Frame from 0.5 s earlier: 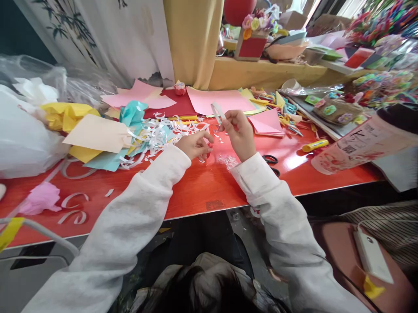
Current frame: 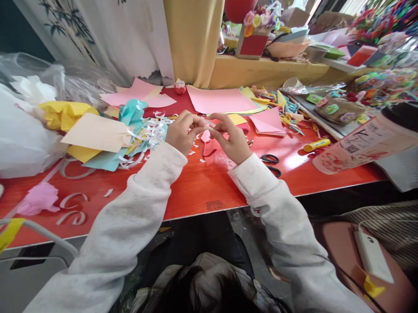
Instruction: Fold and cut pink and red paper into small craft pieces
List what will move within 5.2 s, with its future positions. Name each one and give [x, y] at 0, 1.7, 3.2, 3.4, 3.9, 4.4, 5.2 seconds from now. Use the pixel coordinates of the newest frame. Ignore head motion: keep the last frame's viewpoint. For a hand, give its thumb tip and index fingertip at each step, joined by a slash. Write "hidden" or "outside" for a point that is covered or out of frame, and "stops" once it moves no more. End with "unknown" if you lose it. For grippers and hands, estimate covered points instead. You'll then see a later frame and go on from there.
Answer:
folded pink paper with red strip: [206, 137] [221, 138] [213, 151] [213, 151] [212, 149] [212, 150] [215, 154]
small white tape strip: [208, 123] [207, 129] [204, 133] [205, 132] [205, 131] stops
left hand: [206, 127]/[204, 128] [209, 136]/[211, 128] [204, 127]/[205, 129] [204, 127]/[205, 129] [204, 118]/[205, 118] [206, 125]/[205, 130] [211, 130]/[204, 133]

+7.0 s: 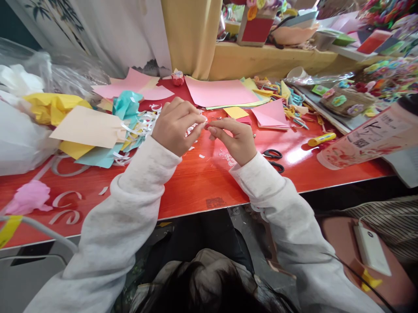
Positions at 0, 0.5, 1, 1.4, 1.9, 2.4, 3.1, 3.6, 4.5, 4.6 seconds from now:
folded pink paper with red strip: [220, 155] [220, 154] [203, 125] [185, 92] [226, 105] [222, 108] [235, 102] [232, 90] [219, 86] [217, 86]
small white tape strip: [205, 122] [203, 119] [193, 125] hidden hidden hidden hidden hidden hidden hidden
left hand: [205, 125]/[206, 128] [199, 117]/[198, 121] [196, 121]/[192, 136] [199, 119]/[202, 122] [214, 125]/[214, 125] [217, 130]/[213, 134] [209, 127]/[208, 116] [207, 128]/[208, 119] [208, 131]/[207, 123] [208, 131]/[207, 123]
right hand: [210, 129]/[204, 130] [212, 128]/[206, 127] [220, 122]/[217, 117] [211, 135]/[203, 133] [220, 115]/[217, 122] [216, 118]/[219, 124] [216, 120]/[223, 121] [216, 126]/[217, 120] [214, 126]/[210, 109] [214, 127]/[210, 111]

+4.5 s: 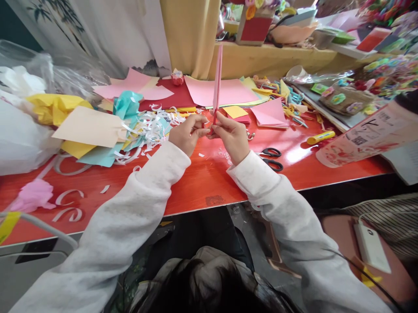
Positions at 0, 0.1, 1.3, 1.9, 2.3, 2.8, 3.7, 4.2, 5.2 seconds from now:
folded pink paper with red strip: [217, 85] [216, 86] [221, 91] [212, 91] [224, 92] [223, 93] [218, 94] [216, 93] [219, 93]
left hand: [207, 130]/[206, 122] [207, 129]/[207, 122] [203, 128]/[207, 123] [203, 129]/[207, 127] [204, 129]/[209, 117] [205, 129]/[207, 127] [207, 131]/[210, 132] [207, 132]/[211, 131] [212, 137]/[209, 127]
right hand: [213, 125]/[209, 108] [214, 126]/[209, 110] [212, 121]/[208, 121] [208, 128]/[204, 128] [209, 123]/[208, 127] [211, 120]/[208, 122] [203, 132]/[200, 133] [203, 133]/[200, 134] [206, 129]/[204, 132]

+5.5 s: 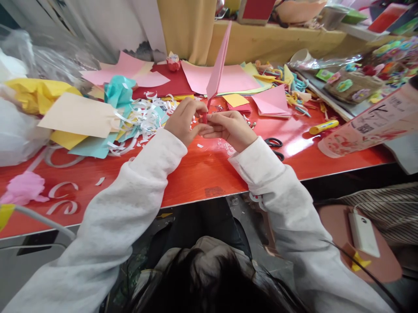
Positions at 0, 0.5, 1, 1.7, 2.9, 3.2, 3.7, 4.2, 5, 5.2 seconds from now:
folded pink paper with red strip: [218, 68] [225, 72] [229, 67] [224, 82] [191, 89] [195, 91] [188, 88] [200, 93] [192, 40] [191, 103]
left hand: [210, 126]/[207, 115] [205, 127]/[207, 118] [205, 119]/[202, 112] [205, 119]/[207, 120] [199, 108]/[200, 116] [200, 112]/[200, 122] [200, 109]/[205, 116] [204, 114]/[202, 127] [167, 78]/[174, 103] [158, 79]/[166, 99]
right hand: [206, 116]/[203, 124] [204, 120]/[205, 126] [207, 108]/[206, 118] [202, 121]/[204, 129] [205, 111]/[208, 121] [205, 108]/[208, 124] [209, 105]/[210, 117] [205, 113]/[208, 128] [215, 97]/[202, 96] [201, 103]/[187, 74]

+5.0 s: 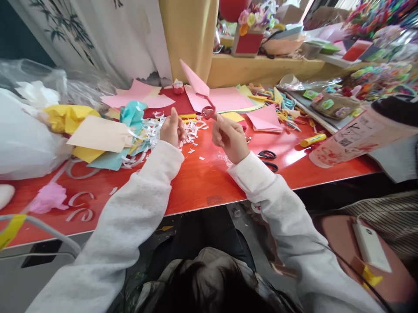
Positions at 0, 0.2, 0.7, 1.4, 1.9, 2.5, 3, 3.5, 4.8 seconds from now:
folded pink paper with red strip: [197, 83] [196, 125] [227, 10] [236, 31] [285, 7] [211, 94] [205, 141] [206, 134] [184, 118]
left hand: [176, 106]/[180, 124] [168, 105]/[174, 120] [169, 111]/[175, 124] [177, 116]/[182, 128] [182, 117]/[185, 132] [182, 120]/[185, 131] [194, 126]/[193, 130] [197, 138]/[196, 139] [184, 112]/[183, 109]
right hand: [214, 121]/[204, 119] [204, 126]/[192, 105] [242, 44]/outside [239, 58]/[244, 10] [237, 86]/[247, 46] [219, 116]/[219, 87] [223, 113]/[215, 110] [222, 123]/[224, 120] [199, 140]/[195, 139]

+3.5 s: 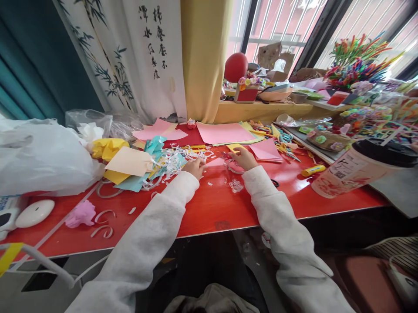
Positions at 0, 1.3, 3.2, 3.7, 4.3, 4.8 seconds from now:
folded pink paper with red strip: [215, 163] [198, 151] [276, 170] hidden hidden hidden
pink square paper sheet: [265, 150] [265, 150] [265, 150] [261, 149] [264, 149] [213, 140]
left hand: [207, 166]/[206, 166] [199, 147]/[198, 144] [205, 151]/[207, 161] [207, 154]/[209, 165] [207, 155]/[210, 167] [201, 143]/[204, 148]
right hand: [228, 154]/[230, 151] [210, 168]/[206, 167] [268, 175]/[276, 168] [264, 154]/[262, 146] [266, 152]/[265, 149] [233, 144]/[223, 147]

